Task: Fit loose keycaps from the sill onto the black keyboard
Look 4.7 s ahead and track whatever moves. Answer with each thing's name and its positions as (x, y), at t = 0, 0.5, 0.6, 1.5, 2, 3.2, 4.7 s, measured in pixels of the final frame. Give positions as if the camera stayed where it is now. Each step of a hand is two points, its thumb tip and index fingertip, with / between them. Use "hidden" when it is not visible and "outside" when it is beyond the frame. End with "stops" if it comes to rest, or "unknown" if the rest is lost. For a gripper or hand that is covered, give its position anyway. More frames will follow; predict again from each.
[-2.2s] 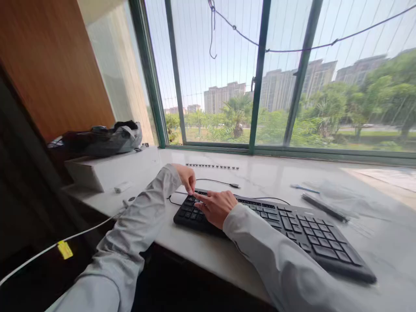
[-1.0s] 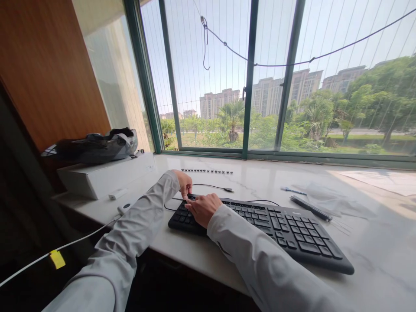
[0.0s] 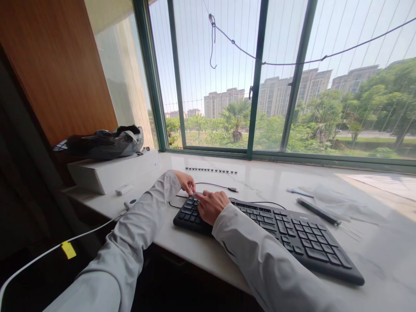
left hand: (192, 196)/(192, 195) (201, 174)/(197, 177) (198, 172)/(193, 174) (188, 168)/(184, 168) (188, 171)/(185, 169) (181, 175)/(178, 173) (184, 169)/(185, 168)
right hand: (199, 203)/(194, 196) (200, 203)/(196, 198) (201, 202)/(198, 201) (215, 198)/(217, 202) (232, 180)/(232, 185) (276, 195)/(274, 199) (277, 196)/(275, 200)

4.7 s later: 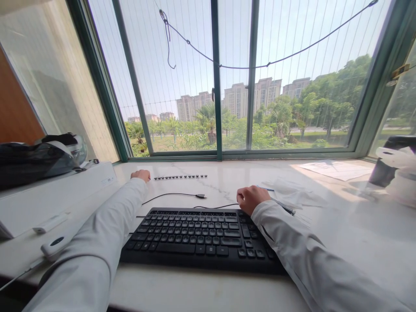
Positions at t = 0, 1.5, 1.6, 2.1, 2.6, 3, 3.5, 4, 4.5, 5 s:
small black keycap: hidden (165, 178) (165, 177) (166, 179) (155, 208) (155, 211) stops
left hand: (149, 180)/(149, 179) (168, 182)/(170, 179) (169, 182)/(170, 180) (171, 184)/(170, 179) (153, 210)/(159, 205) (151, 214)/(157, 208) stops
right hand: (242, 196)/(242, 200) (235, 199)/(235, 204) (234, 200)/(234, 205) stops

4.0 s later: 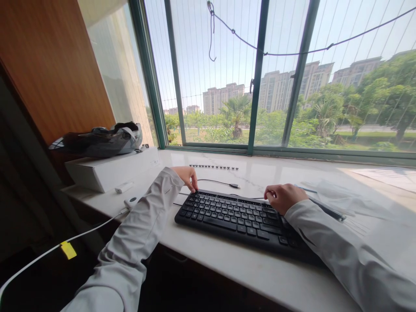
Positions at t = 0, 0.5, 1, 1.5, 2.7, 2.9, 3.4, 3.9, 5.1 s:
small black keycap: (190, 166) (190, 166) (190, 166) (190, 166) hidden hidden hidden (217, 169) (201, 191)
left hand: (195, 193)/(197, 190) (195, 194)/(198, 191) (195, 192)/(196, 190) (195, 192)/(193, 192) (188, 166)/(189, 161) (190, 168)/(192, 163) (192, 158)/(190, 157) (218, 172)/(218, 170) (200, 193)/(203, 189)
right hand: (269, 195)/(267, 198) (269, 194)/(267, 198) (268, 194)/(266, 198) (268, 194)/(266, 198) (271, 194)/(270, 199) (272, 194)/(271, 199) (271, 194)/(270, 198) (268, 193)/(267, 197) (216, 192)/(210, 187)

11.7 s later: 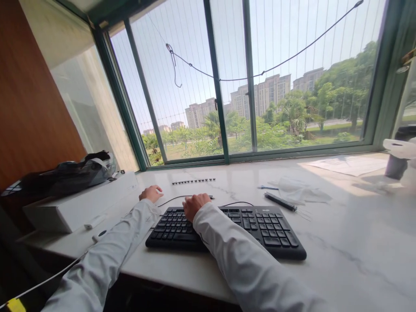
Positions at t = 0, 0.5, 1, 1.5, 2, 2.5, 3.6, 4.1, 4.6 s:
small black keycap: (174, 184) (174, 184) (174, 180) (175, 174) (187, 189) (182, 199) (179, 209) stops
left hand: (163, 194)/(160, 192) (169, 185)/(168, 180) unknown
right hand: (183, 204)/(188, 205) (186, 205)/(192, 205) (186, 207)/(193, 207) (188, 204)/(193, 205) (191, 201)/(195, 201) (187, 202)/(194, 204) (185, 203)/(193, 208) (185, 204)/(192, 208) (181, 213)/(183, 211)

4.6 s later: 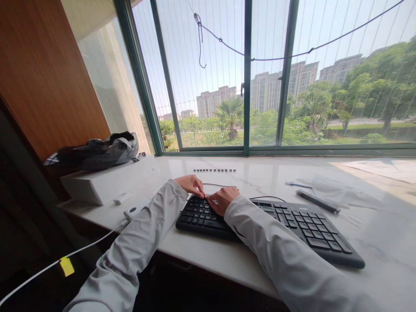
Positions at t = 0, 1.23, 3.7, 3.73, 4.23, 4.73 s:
small black keycap: (194, 171) (194, 171) (194, 171) (194, 171) (203, 170) (216, 169)
left hand: (203, 199)/(206, 196) (204, 198)/(206, 196) (191, 171)/(191, 168) (191, 171)/(192, 168) (192, 168)/(191, 168) (217, 171)/(215, 171)
right hand: (209, 201)/(208, 199) (208, 199)/(212, 200) (220, 198)/(219, 193) (220, 198)/(219, 193) (221, 196)/(220, 192) (228, 191)/(227, 190)

